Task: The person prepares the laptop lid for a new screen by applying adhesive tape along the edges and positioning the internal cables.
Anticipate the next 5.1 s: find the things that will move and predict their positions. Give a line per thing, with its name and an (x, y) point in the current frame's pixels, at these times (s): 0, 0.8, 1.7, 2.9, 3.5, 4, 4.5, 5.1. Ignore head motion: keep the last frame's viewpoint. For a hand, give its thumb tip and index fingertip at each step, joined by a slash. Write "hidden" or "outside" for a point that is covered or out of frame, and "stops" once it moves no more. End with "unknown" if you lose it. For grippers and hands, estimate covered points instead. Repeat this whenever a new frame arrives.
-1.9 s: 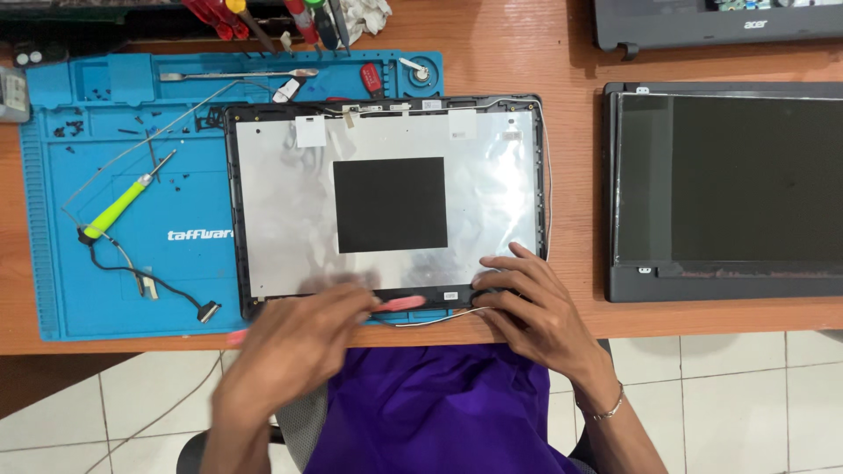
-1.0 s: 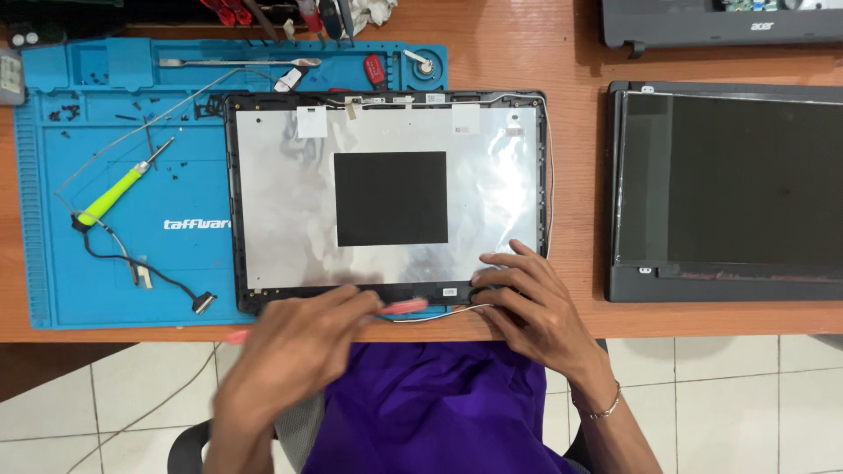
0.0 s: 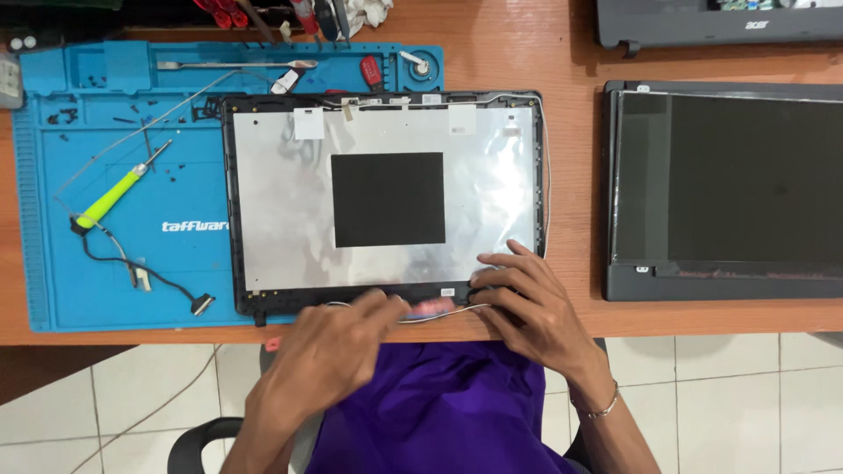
pink toothbrush: (414, 311) (359, 333) (250, 323) (290, 332) (243, 340) (271, 331) (297, 334) (320, 334)
white antenna cable: (548, 217) (543, 214) (527, 220) (526, 223) (533, 218) (534, 220) (533, 215) (530, 213)
left hand: (364, 334)/(394, 309) (324, 352)/(352, 332) (234, 343)/(239, 336) (256, 360)/(283, 325) (206, 364)/(240, 341) (243, 349)/(262, 335) (254, 367)/(310, 310) (277, 364)/(330, 314)
right hand: (475, 313)/(472, 304) (466, 315)/(466, 304) (441, 325)/(426, 312) (422, 361)/(414, 336) (425, 353)/(406, 341) (433, 360)/(396, 365) (435, 352)/(402, 356) (434, 352)/(416, 351)

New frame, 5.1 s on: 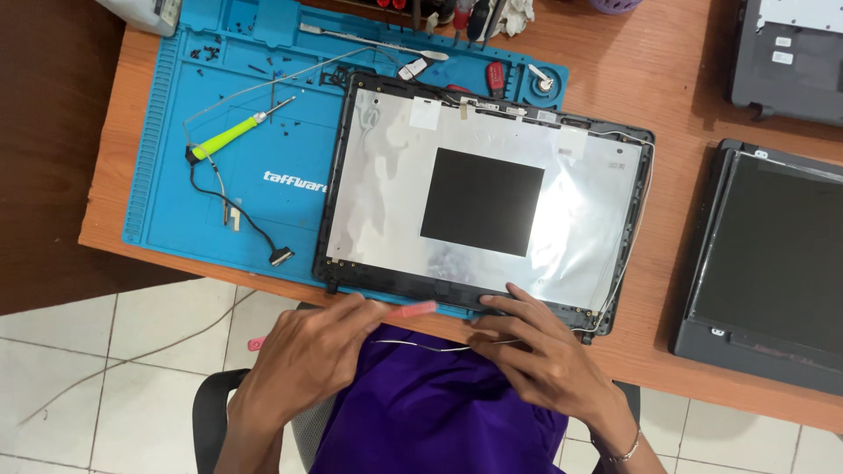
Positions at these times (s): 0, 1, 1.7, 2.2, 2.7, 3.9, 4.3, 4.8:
pink toothbrush: (396, 312) (418, 300) (442, 326) (460, 313) (475, 306) (513, 326) (525, 304) (539, 315)
white antenna cable: (628, 250) (635, 250) (641, 253) (643, 258) (648, 257) (652, 257) (648, 259) (646, 264)
left hand: (349, 329)/(412, 296) (370, 315)/(415, 295) (397, 339)/(429, 319) (413, 328)/(444, 309) (430, 320)/(461, 295) (464, 332)/(502, 315) (475, 321)/(506, 299) (488, 328)/(523, 306)
right hand: (492, 359)/(477, 354) (519, 331)/(521, 305) (526, 336)/(531, 315) (598, 335)/(593, 310) (612, 350)/(610, 320) (613, 341)/(612, 315) (615, 342)/(619, 332) (626, 342)/(626, 332)

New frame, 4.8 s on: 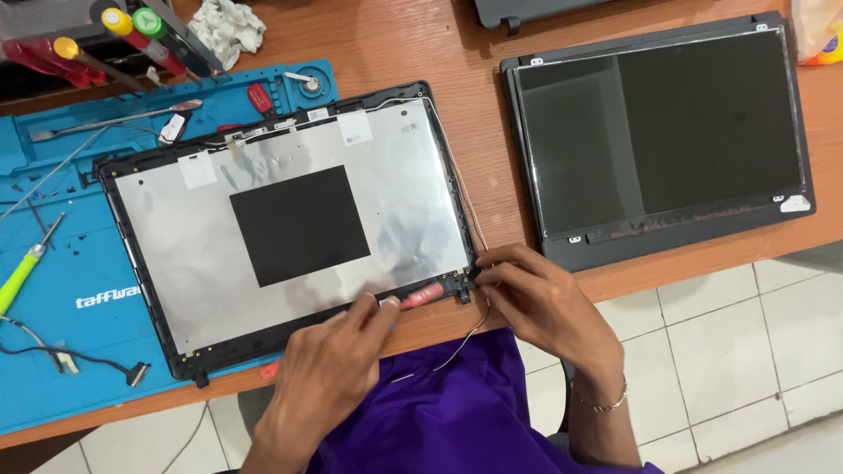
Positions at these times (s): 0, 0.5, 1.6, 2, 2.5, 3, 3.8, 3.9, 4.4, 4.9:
pink toothbrush: (406, 303) (414, 306) (392, 307) (395, 317) (417, 310) (422, 319) (422, 307) (418, 318) (421, 302) (422, 297)
left hand: (363, 339)/(385, 303) (367, 342)/(393, 302) (347, 341)/(374, 303) (353, 349)/(377, 312) (376, 340)/(396, 306) (384, 347)/(404, 317) (385, 340)/(405, 304) (377, 350)/(403, 313) (381, 337)/(402, 303) (381, 331)/(404, 297)
right hand: (486, 290)/(482, 281) (486, 286)/(477, 246) (484, 291)/(474, 237) stops

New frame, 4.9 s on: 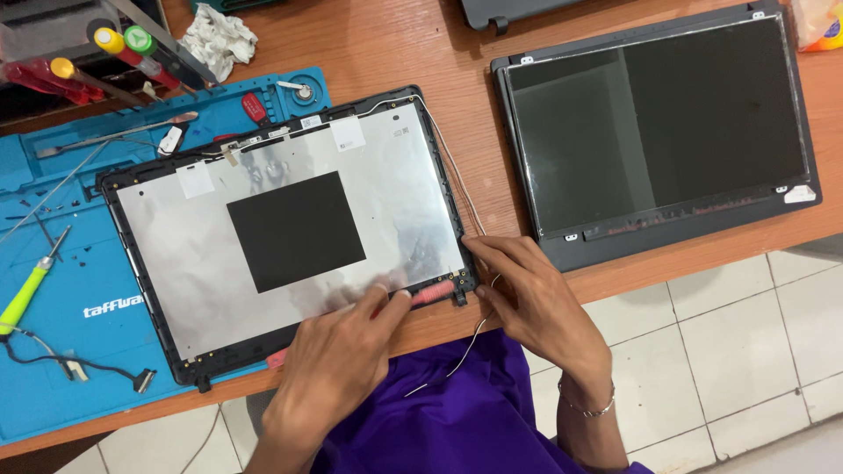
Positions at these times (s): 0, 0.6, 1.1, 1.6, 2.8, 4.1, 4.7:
pink toothbrush: (416, 299) (415, 302) (445, 306) (429, 310) (407, 314) (443, 290) (408, 273)
left hand: (376, 333)/(398, 299) (373, 329)/(395, 301) (415, 347)/(427, 306) (404, 349)/(414, 309) (376, 344)/(389, 316) (404, 311)/(421, 294) (375, 313)/(394, 273)

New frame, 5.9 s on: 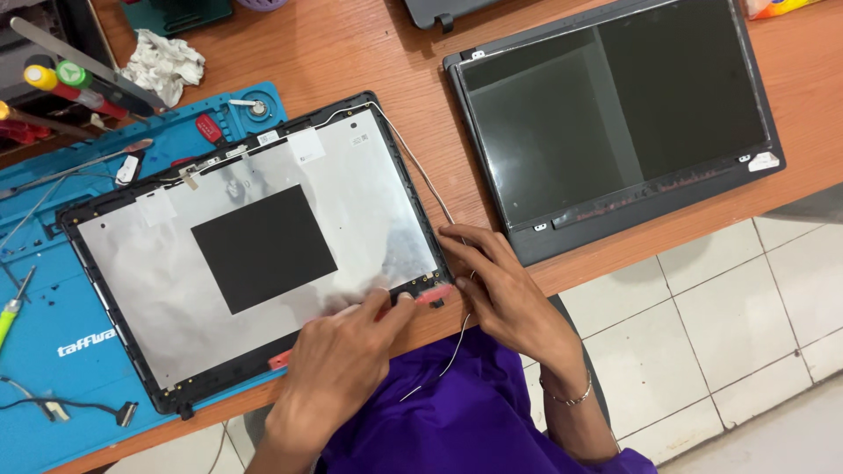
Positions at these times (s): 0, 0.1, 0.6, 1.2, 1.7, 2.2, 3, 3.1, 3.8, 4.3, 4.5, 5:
pink toothbrush: (418, 300) (412, 310) (421, 305) (406, 315) (407, 320) (415, 303) (354, 339) (341, 330) (384, 322) (406, 302) (405, 290) (402, 283)
left hand: (375, 339)/(399, 306) (369, 343)/(396, 309) (377, 336)/(402, 307) (365, 350)/(387, 317) (367, 356)/(389, 319) (372, 340)/(400, 298) (315, 372)/(338, 336) (302, 366)/(326, 327) (340, 366)/(365, 326) (362, 328)/(388, 299) (363, 312)/(385, 293) (359, 304)/(376, 289)
right hand: (460, 283)/(442, 238) (459, 281)/(438, 239) (449, 275)/(437, 238) (442, 275)/(438, 237) (444, 274)/(438, 235) (442, 272)/(438, 234) (436, 275)/(430, 233) (436, 275)/(431, 236) (438, 275)/(432, 236) (453, 265)/(431, 237) stops

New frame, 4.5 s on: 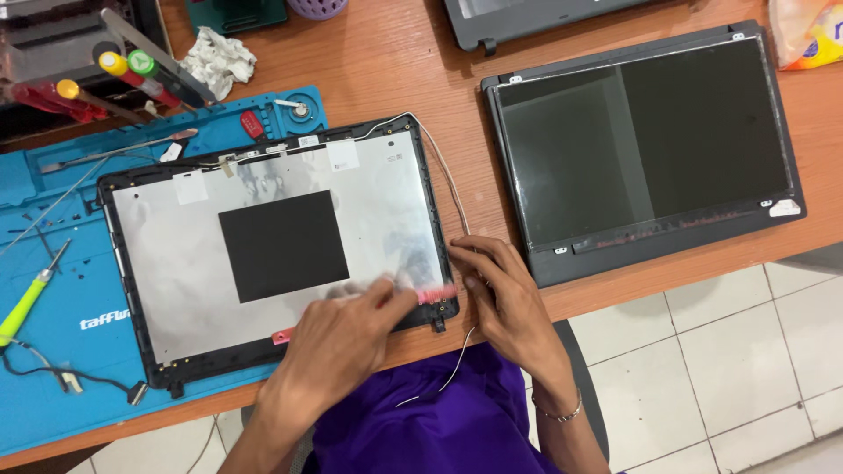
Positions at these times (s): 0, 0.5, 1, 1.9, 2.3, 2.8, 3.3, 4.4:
pink toothbrush: (419, 298) (417, 291) (420, 285) (417, 259) (418, 249) (407, 230) (410, 231) (383, 174)
white antenna cable: (465, 221) (465, 220) (463, 217) (471, 210) (473, 212) (471, 209) (470, 205) (450, 180)
left hand: (376, 316)/(399, 299) (373, 308)/(392, 294) (377, 304)/(395, 286) (371, 270)/(396, 258) (372, 264)/(396, 251) (362, 253)/(379, 239) (362, 241)/(388, 230) (337, 197)/(357, 176)
right hand: (471, 278)/(451, 248) (471, 278)/(451, 246) (473, 277)/(450, 245) (462, 275)/(451, 246) (461, 275)/(451, 249) (459, 272)/(451, 246) (455, 266)/(452, 242) (430, 228)/(439, 199)

